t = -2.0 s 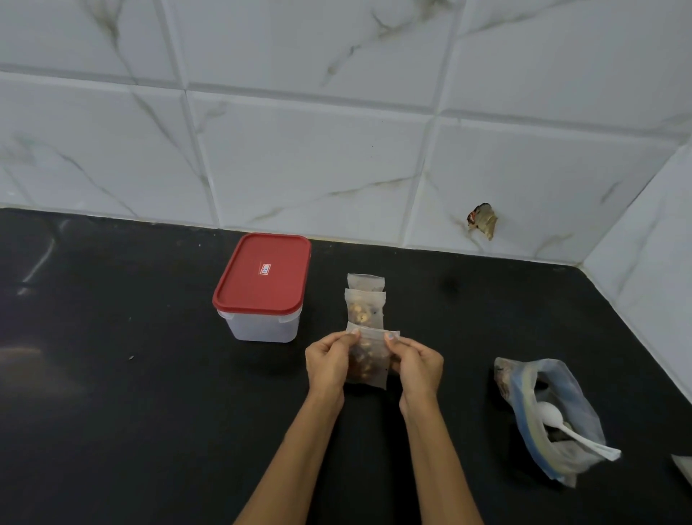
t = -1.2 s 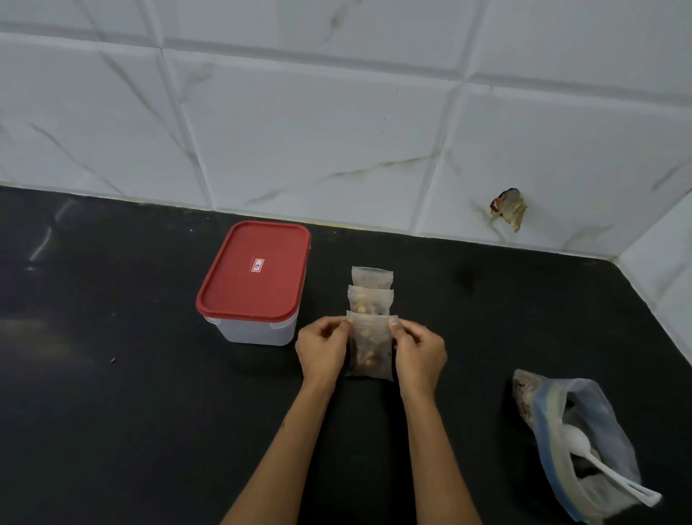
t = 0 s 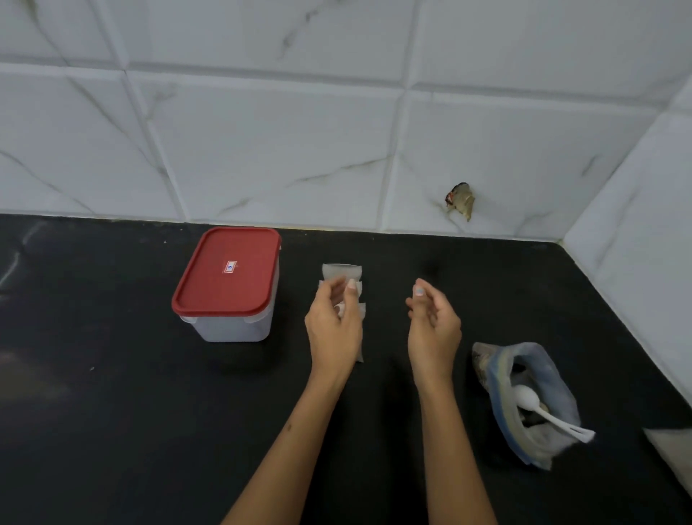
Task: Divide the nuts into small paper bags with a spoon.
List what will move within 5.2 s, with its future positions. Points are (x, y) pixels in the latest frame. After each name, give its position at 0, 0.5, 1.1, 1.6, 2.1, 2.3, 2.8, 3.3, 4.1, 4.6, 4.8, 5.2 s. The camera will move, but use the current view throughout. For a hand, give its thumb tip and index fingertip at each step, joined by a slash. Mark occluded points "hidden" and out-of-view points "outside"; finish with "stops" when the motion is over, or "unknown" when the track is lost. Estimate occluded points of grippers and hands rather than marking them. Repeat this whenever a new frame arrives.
small translucent paper pouch: (675, 452) (675, 452) (645, 447) (646, 443) (531, 334) (458, 326) (382, 319) (400, 324) (446, 352) (427, 341) (434, 313) (446, 311)
white plastic spoon: (545, 412) (545, 412) (545, 412) (545, 412) (545, 412) (545, 412) (545, 412) (545, 412) (532, 402) (531, 404) (532, 404) (517, 414)
large zip bag of nuts: (528, 403) (528, 403) (528, 403) (528, 403) (528, 403) (528, 403) (528, 403) (528, 403) (528, 403) (528, 403) (513, 397) (512, 396)
left hand: (351, 280)/(347, 271) (606, 359)/(590, 342) outside outside outside/(605, 334) (574, 376)/(530, 318) (431, 349)/(401, 293) (436, 356)/(414, 301) (530, 384)/(482, 350) (514, 350)/(469, 356) (486, 332)/(459, 329) (491, 330)/(476, 333)
right hand: (420, 287)/(419, 276) (686, 361)/(678, 343) outside outside (625, 381)/(637, 358) (528, 366)/(522, 342) (415, 334)/(418, 329) (414, 338)/(404, 320) (551, 409)/(542, 393) (545, 414)/(546, 405) (551, 410)/(554, 402) (539, 428)/(532, 416)

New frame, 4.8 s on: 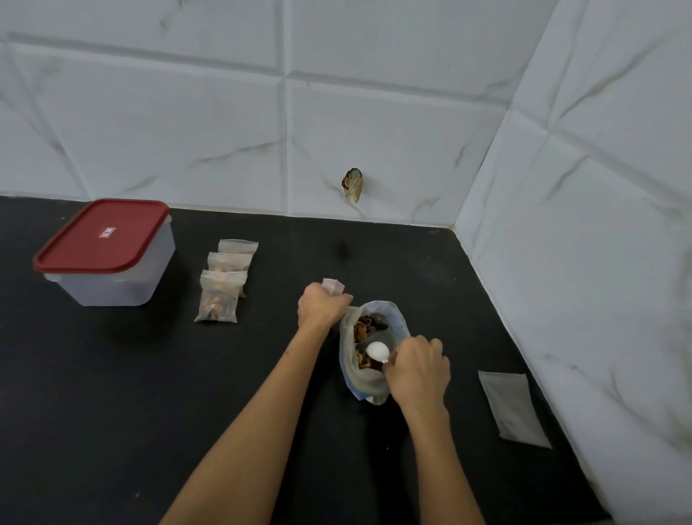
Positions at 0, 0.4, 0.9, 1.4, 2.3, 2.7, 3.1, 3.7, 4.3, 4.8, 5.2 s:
small translucent paper pouch: (333, 289) (346, 287) (328, 289) (328, 287) (323, 341) (327, 342) (326, 347) (320, 323) (357, 315) (349, 301) (316, 309)
white plastic spoon: (379, 353) (362, 360) (357, 374) (362, 372) (383, 336) (372, 341) (367, 342) (375, 342) (377, 299) (365, 280) (385, 321)
left hand: (349, 293)/(329, 293) (354, 292)/(343, 295) (349, 289)/(341, 280) (346, 297)/(340, 284) (355, 333)/(344, 330) (357, 336)/(353, 330) (355, 341)/(352, 332) (355, 334)/(326, 314) (388, 328)/(361, 291) (385, 312)/(356, 282) (352, 313)/(319, 298)
right hand: (389, 355)/(394, 349) (371, 368)/(372, 360) (366, 383)/(368, 371) (369, 376)/(372, 368) (393, 334)/(394, 327) (384, 337)/(378, 340) (380, 341)/(373, 347) (394, 346)/(385, 347) (394, 299)/(386, 290) (391, 293)/(382, 281) (397, 317)/(395, 307)

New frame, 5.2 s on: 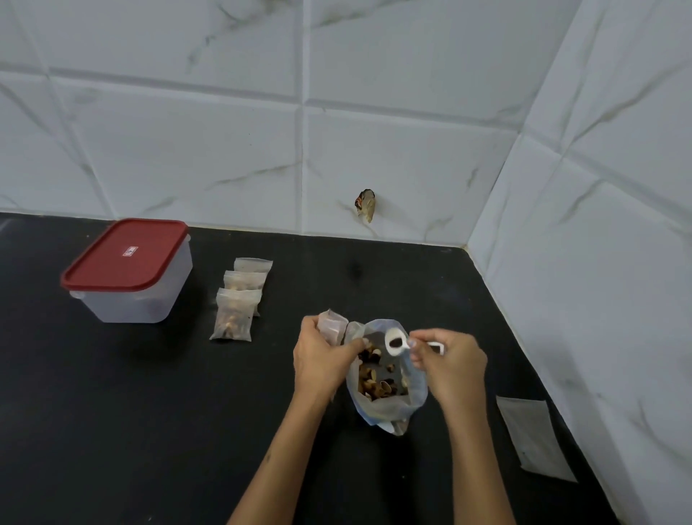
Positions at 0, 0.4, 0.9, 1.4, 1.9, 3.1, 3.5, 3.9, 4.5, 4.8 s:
small translucent paper pouch: (332, 330) (332, 347) (332, 345) (337, 339) (336, 338) (346, 313) (342, 316) (335, 358) (337, 362) (344, 363)
white plastic spoon: (401, 343) (377, 338) (376, 341) (376, 344) (380, 340) (355, 296) (385, 299) (386, 355) (388, 371) (388, 372)
large zip bag of nuts: (386, 376) (372, 360) (371, 360) (373, 354) (373, 354) (368, 353) (368, 353) (364, 353) (362, 358) (364, 361)
left hand: (367, 335)/(334, 319) (362, 355)/(351, 339) (356, 351)/(344, 338) (364, 349)/(358, 332) (363, 354)/(353, 330) (374, 329)/(354, 299) (367, 327)/(343, 301) (368, 358)/(340, 346) (361, 365)/(355, 349) (366, 372)/(359, 347)
right hand: (413, 340)/(411, 329) (388, 342)/(380, 332) (393, 340)/(386, 332) (393, 346)/(381, 340) (395, 351)/(389, 343) (379, 312)/(365, 297) (406, 317)/(403, 300) (396, 359)/(395, 344) (402, 363)/(399, 369) (406, 367)/(405, 369)

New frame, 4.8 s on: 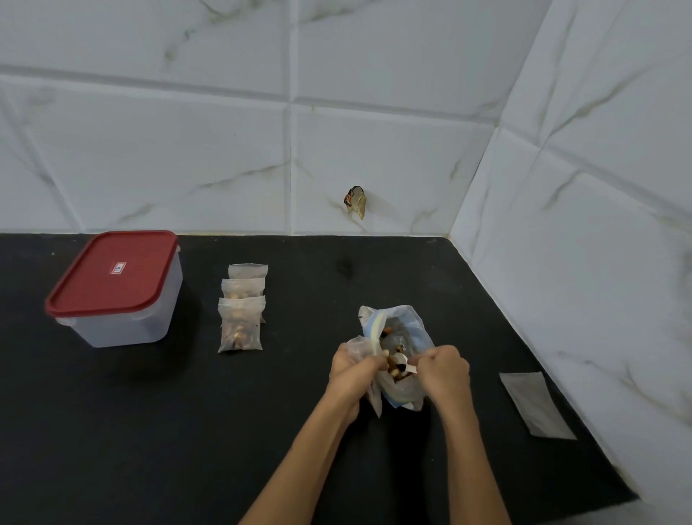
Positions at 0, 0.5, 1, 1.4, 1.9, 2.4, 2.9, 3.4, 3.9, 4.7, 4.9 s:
small translucent paper pouch: (362, 360) (364, 362) (367, 336) (385, 331) (385, 327) (385, 329) (383, 330) (357, 329) (352, 360) stops
white plastic spoon: (402, 364) (405, 366) (414, 344) (418, 311) (394, 308) (387, 318) (395, 312) (419, 328) (397, 353) (399, 367) (402, 362)
large zip bag of nuts: (396, 357) (402, 362) (409, 365) (409, 365) (409, 365) (409, 365) (409, 365) (409, 365) (394, 357) stops
left hand: (386, 366)/(374, 343) (386, 368)/(372, 346) (389, 346)/(365, 322) (403, 339)/(380, 312) (407, 332)/(382, 307) (409, 332)/(382, 310) (415, 334)/(382, 309) (380, 338)/(350, 316) (379, 357)/(348, 345) (384, 362)/(365, 344) (389, 359)/(362, 346)
right hand: (420, 357)/(418, 359) (422, 376)/(411, 364) (435, 355)/(425, 346) (447, 325)/(430, 310) (392, 343)/(407, 322) (414, 327)/(396, 313) (421, 318)/(406, 302) (438, 336)/(431, 321) (407, 359)/(405, 345) (418, 376)/(405, 368) (422, 377)/(407, 365)

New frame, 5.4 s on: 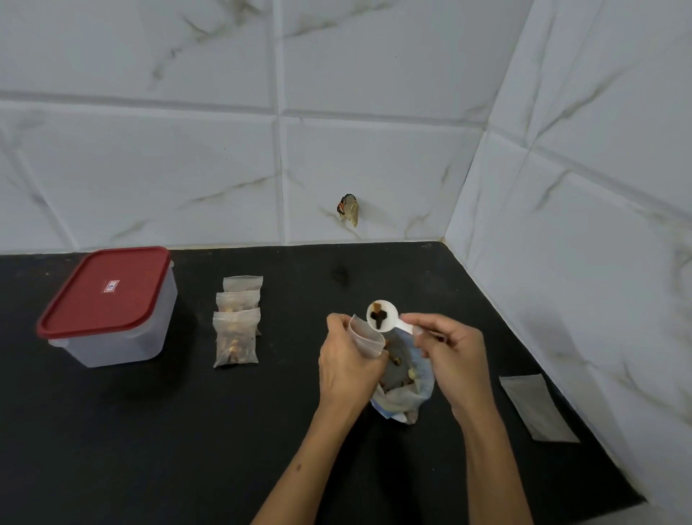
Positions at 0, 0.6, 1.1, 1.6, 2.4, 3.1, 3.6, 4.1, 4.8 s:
small translucent paper pouch: (365, 339) (363, 337) (351, 340) (316, 341) (295, 335) (291, 339) (269, 356) (242, 373) (232, 378)
white plastic spoon: (388, 318) (381, 312) (394, 374) (417, 385) stops
left hand: (386, 345)/(358, 322) (387, 346)/(356, 318) (366, 309)/(348, 316) (310, 318)/(311, 306) (303, 306)/(307, 309) (297, 311)/(300, 316) (271, 327)/(273, 328) (234, 348)/(239, 350) (212, 358)/(214, 358)
right hand: (417, 334)/(399, 317) (405, 331)/(394, 313) (406, 381)/(404, 371) (326, 331)/(329, 316) (312, 304)/(308, 307) (305, 311)/(299, 314) (288, 326)/(285, 335) (265, 342)/(256, 348) (258, 353)/(250, 355)

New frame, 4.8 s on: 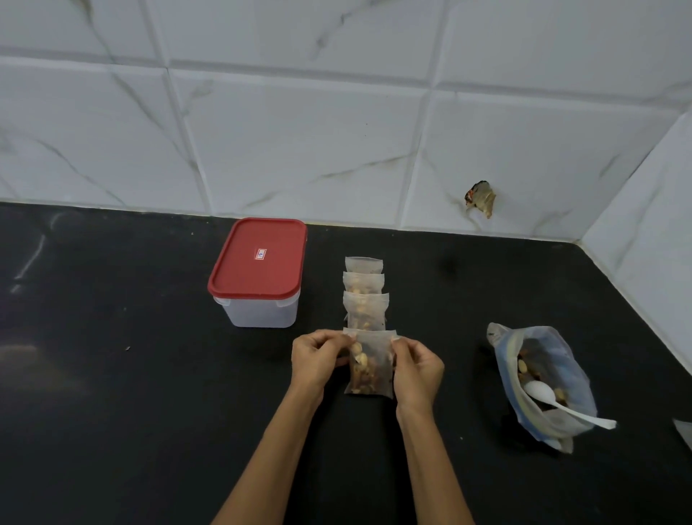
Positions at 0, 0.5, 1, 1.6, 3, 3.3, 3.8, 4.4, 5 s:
small translucent paper pouch: (684, 433) (684, 433) (684, 433) (684, 433) (583, 357) (495, 329) (441, 324) (465, 333) (495, 345)
left hand: (350, 339)/(354, 339) (343, 328)/(348, 330) (343, 321)/(343, 317) (500, 308)/(495, 302) (674, 374)/(598, 319) (588, 356)/(536, 301) (472, 346)/(453, 286) (494, 349)/(478, 297) (543, 358)/(514, 330)
right hand: (394, 342)/(387, 342) (392, 332)/(392, 329) (399, 329)/(399, 322) (596, 334)/(603, 315) (623, 372)/(619, 358) (531, 352)/(518, 338) (481, 330)/(481, 324) (477, 342)/(465, 322) (547, 354)/(545, 334)

